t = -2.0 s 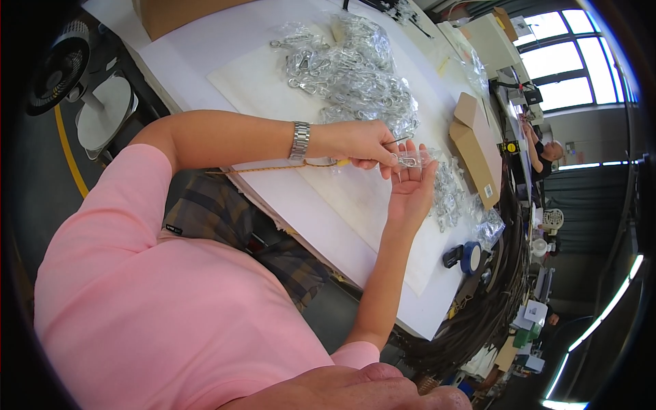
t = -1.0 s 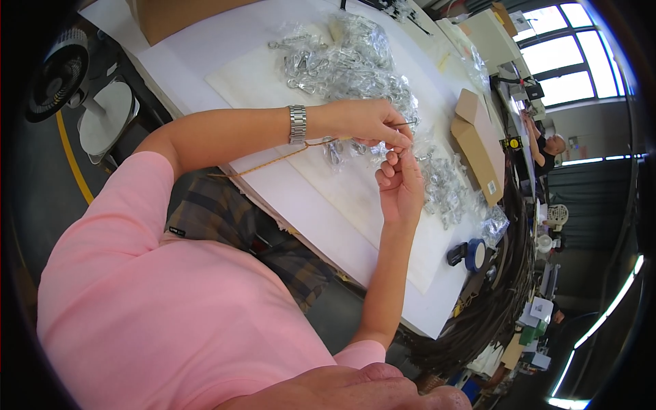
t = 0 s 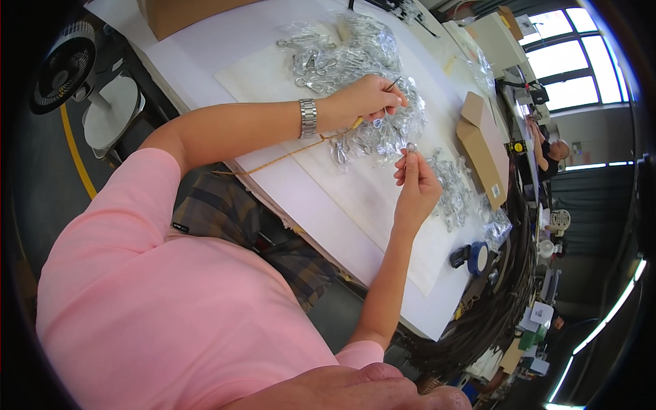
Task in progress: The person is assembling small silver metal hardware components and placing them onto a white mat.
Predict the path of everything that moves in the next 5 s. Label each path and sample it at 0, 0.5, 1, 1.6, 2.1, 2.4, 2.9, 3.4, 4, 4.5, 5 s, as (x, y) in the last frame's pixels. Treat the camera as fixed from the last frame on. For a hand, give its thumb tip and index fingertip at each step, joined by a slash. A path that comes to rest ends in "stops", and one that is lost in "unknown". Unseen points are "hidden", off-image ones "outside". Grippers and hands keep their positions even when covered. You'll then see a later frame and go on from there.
yellow-handled awl on a cord: (375, 105) (372, 152) (385, 154) (375, 123) (372, 128) (389, 115) (376, 127) (381, 129) (377, 138) (380, 139) (383, 148)
silver metal snap hook: (410, 152) (410, 157) (412, 156) (425, 170) hidden hidden hidden hidden hidden hidden hidden
silver metal snap hook: hidden hidden hidden hidden hidden hidden hidden (388, 151) (384, 174) (387, 181) (396, 165)
left hand: (405, 108)/(406, 114) (405, 155)/(400, 163) (404, 150)/(396, 154) (407, 119)/(410, 128) (402, 128)/(404, 136) (411, 127)/(408, 127) (412, 127)/(404, 135) (403, 143)/(395, 138) (401, 153)/(382, 141) (399, 154)/(382, 146) (411, 157)/(403, 164)
right hand: (412, 154)/(401, 150) (411, 160)/(406, 162) (410, 160)/(413, 154) (426, 169)/(436, 158) (403, 156)/(406, 152) (431, 158)/(427, 156) (440, 154)/(425, 147) (402, 149)/(397, 151) (394, 161)/(382, 158) (391, 166)/(380, 171) (423, 151)/(407, 142)

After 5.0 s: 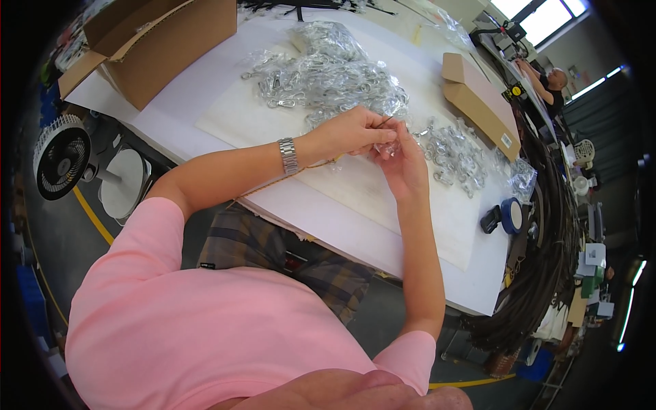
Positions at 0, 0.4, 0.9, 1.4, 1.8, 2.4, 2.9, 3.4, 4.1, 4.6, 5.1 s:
yellow-handled awl on a cord: (367, 135) (363, 143) (353, 119) (356, 114) (363, 126) (352, 121) (355, 123) (358, 119) (339, 99) (353, 133) (360, 133)
silver metal snap hook: (386, 148) (391, 139) (392, 126) (390, 125) (397, 130) (390, 140) (391, 143) (387, 145) (394, 129) stops
left hand: (396, 134)/(393, 144) (392, 151)/(386, 157) (388, 121)/(383, 126) (385, 117)/(388, 118) (387, 127)/(393, 115) (388, 111)/(387, 121) (390, 124)/(386, 130) (394, 129)/(386, 129) (373, 89)/(378, 97) (384, 133)/(394, 139) (380, 127)/(393, 126)
right hand: (409, 124)/(390, 122) (419, 125)/(398, 117) (420, 130)/(408, 124) (420, 130)/(406, 125) (414, 129)/(400, 123) (404, 127)/(391, 128) (402, 131)/(389, 132) (395, 133)/(380, 136) (396, 130)/(384, 133) (394, 132)/(384, 136) (390, 133)/(381, 135)

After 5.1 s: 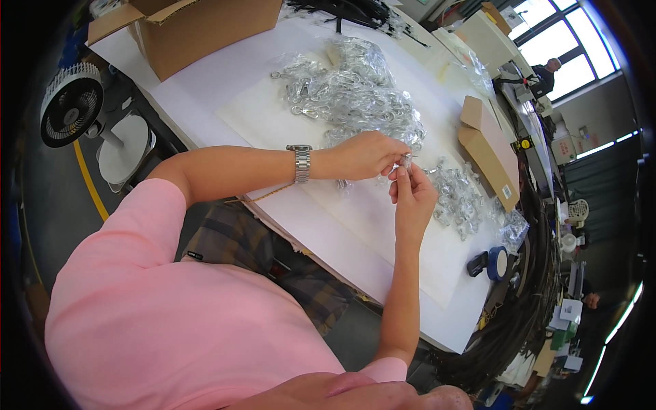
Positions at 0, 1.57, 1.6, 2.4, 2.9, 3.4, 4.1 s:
yellow-handled awl on a cord: (375, 162) (361, 167) (361, 167) (361, 167) (361, 167) (350, 162) (365, 106)
left hand: (395, 160)/(407, 161) (232, 249)/(230, 245) (235, 250)/(233, 245) (243, 249)/(244, 243) (209, 253)/(208, 248) (335, 167)/(330, 166) (389, 118)/(385, 117)
right hand: (404, 168)/(394, 168) (380, 255)/(379, 245) (381, 256)/(380, 245) (382, 254)/(381, 244) (370, 236)/(372, 223) (345, 177)/(354, 167) (382, 172)/(381, 170)

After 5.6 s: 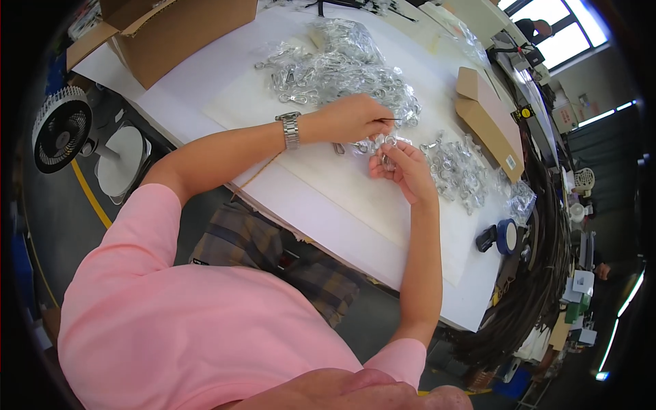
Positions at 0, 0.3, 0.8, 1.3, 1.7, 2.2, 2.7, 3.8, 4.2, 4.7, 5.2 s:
yellow-handled awl on a cord: (367, 123) (371, 119) (373, 137) (367, 117) (370, 115) (373, 122) (367, 113) (356, 95) (356, 128) (369, 131) (343, 97)
silver metal snap hook: (387, 159) (404, 137) (404, 142) (398, 121) (398, 124) (405, 131) (401, 143) (398, 152) (402, 141) (399, 134) (430, 156)
left hand: (387, 129)/(381, 128) (403, 127)/(392, 129) (401, 144)/(392, 153) (398, 130)/(390, 133) (398, 131)/(396, 131) (398, 128)/(402, 120) (401, 123)/(403, 122) (388, 105)/(395, 109) (393, 137)/(409, 135) (392, 128)/(404, 125) (367, 86)/(375, 77)
right hand: (391, 141)/(381, 149) (424, 127)/(411, 122) (425, 131)/(408, 122) (427, 134)/(415, 126) (432, 135)/(419, 128) (426, 134)/(412, 126) (415, 133)/(407, 127) (404, 135)/(392, 135) (405, 136)/(398, 133) (400, 134)/(395, 130) (428, 152)/(439, 134)

